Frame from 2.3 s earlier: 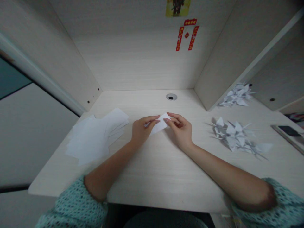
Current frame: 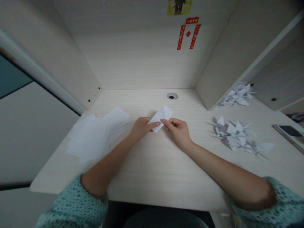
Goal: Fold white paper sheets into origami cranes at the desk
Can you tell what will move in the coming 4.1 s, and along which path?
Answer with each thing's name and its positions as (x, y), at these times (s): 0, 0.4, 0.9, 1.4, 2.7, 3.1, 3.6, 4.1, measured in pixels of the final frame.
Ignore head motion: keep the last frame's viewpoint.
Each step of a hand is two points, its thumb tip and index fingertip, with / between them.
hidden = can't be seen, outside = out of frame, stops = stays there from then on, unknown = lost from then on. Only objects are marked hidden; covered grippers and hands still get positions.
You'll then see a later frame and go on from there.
white origami paper: (161, 118) (161, 118) (158, 119) (156, 121) (157, 125) (165, 116) (164, 118) (163, 119)
left hand: (160, 123)/(157, 129) (161, 123)/(159, 129) (154, 124)/(151, 130) (153, 125)/(147, 130) (154, 126)/(147, 128) (161, 120)/(159, 123) (159, 118)/(158, 122) (158, 117)/(158, 119)
right hand: (163, 121)/(165, 127) (163, 120)/(165, 127) (160, 122)/(164, 128) (164, 121)/(162, 128) (157, 127)/(160, 128) (163, 120)/(164, 120) (158, 127)/(157, 127) (157, 128)/(157, 127)

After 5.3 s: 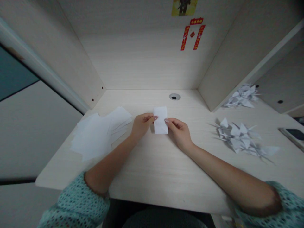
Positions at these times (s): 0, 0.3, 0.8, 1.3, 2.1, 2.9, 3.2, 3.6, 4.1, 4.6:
left hand: (159, 116)/(158, 120) (158, 118)/(157, 113) (158, 117)/(159, 120) (154, 116)/(156, 117) (153, 117)/(156, 115) (153, 121)/(156, 120) (150, 120)/(153, 121) (153, 109)/(153, 105) (159, 118)/(160, 115) (160, 119)/(161, 116)
right hand: (166, 121)/(164, 122) (163, 123)/(163, 125) (170, 118)/(169, 119) (174, 116)/(175, 112) (165, 125)/(167, 117) (166, 121)/(166, 121) (166, 121)/(167, 122) (166, 122)/(168, 117) (167, 121)/(169, 112) (168, 120)/(169, 111)

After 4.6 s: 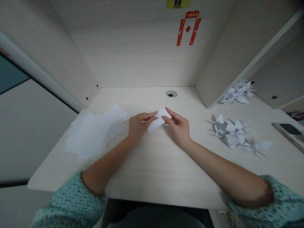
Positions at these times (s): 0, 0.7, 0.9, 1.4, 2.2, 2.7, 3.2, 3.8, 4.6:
white origami paper: (158, 120) (158, 121) (158, 120) (159, 119) (157, 116) (159, 116) (162, 112) stops
left hand: (156, 117)/(157, 113) (157, 117)/(156, 113) (157, 117)/(157, 113) (157, 116)/(155, 112) (154, 113)/(153, 110) (156, 114)/(151, 102) (162, 119)/(161, 120) (161, 118)/(160, 119) (159, 117)/(159, 117)
right hand: (164, 118)/(165, 109) (163, 117)/(166, 110) (163, 118)/(166, 110) (162, 118)/(167, 106) (159, 120)/(162, 127) (159, 121)/(161, 128) (162, 118)/(162, 123) (162, 118)/(162, 123) (164, 117)/(164, 122)

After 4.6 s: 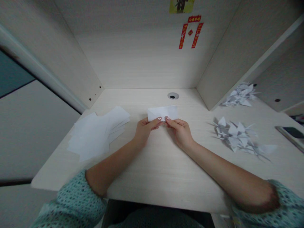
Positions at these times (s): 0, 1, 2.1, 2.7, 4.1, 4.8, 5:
white origami paper: (162, 114) (154, 110) (162, 118) (162, 119) (164, 117) (164, 127) (163, 128)
left hand: (162, 118)/(161, 119) (153, 112)/(151, 117) (161, 118)/(160, 122) (160, 118)/(159, 123) (159, 119)/(158, 119) (161, 122)/(160, 125) (162, 123)/(160, 126)
right hand: (166, 119)/(166, 123) (171, 117)/(158, 123) (157, 127)/(157, 128) (157, 127)/(157, 128) (159, 125)/(158, 125) (162, 122)/(161, 119) (163, 122)/(162, 121)

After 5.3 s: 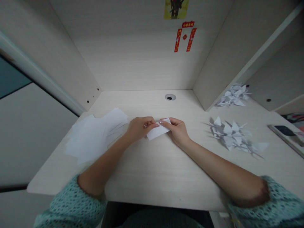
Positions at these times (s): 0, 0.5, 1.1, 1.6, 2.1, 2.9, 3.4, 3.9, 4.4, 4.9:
white origami paper: (158, 129) (157, 129) (157, 119) (160, 118) (158, 115) (159, 118) (158, 115) (153, 114) (157, 113) (158, 115)
left hand: (158, 124)/(154, 128) (156, 125)/(153, 127) (154, 117)/(154, 123) (165, 130)/(159, 115) (150, 115)/(152, 118) (147, 119)/(154, 116) (147, 117)/(151, 111) (146, 116)/(146, 107) (150, 116)/(151, 112) (151, 119)/(152, 114)
right hand: (161, 122)/(160, 122) (165, 119)/(161, 121) (161, 121)/(160, 124) (160, 122)/(162, 124) (166, 117)/(167, 119) (167, 118)/(170, 111) (170, 116)/(165, 114) (167, 117)/(165, 115) (169, 116)/(166, 114) (163, 120)/(165, 114)

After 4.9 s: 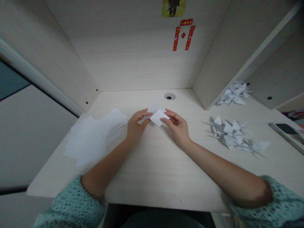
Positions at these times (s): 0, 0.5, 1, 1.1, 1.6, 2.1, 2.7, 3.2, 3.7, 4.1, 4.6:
white origami paper: (157, 115) (155, 119) (155, 117) (155, 117) (157, 119) (158, 119) (162, 119) (159, 119) (162, 121) (161, 120) (162, 123)
left hand: (150, 119)/(152, 114) (150, 117)/(151, 109) (150, 116)/(147, 107) (151, 117)/(148, 108) (154, 120)/(153, 113) (155, 119)/(153, 113) (156, 121)/(156, 113) (152, 119)/(153, 111) (153, 119)/(156, 117) (158, 123)/(158, 115) (159, 124)/(160, 119)
right hand: (162, 120)/(164, 115) (162, 120)/(162, 118) (163, 119)/(167, 110) (163, 119)/(167, 111) (162, 120)/(159, 119) (160, 122)/(158, 121) (161, 122)/(158, 119) (162, 121)/(159, 118) (160, 123)/(159, 120) (164, 119)/(160, 120) (164, 119)/(163, 113)

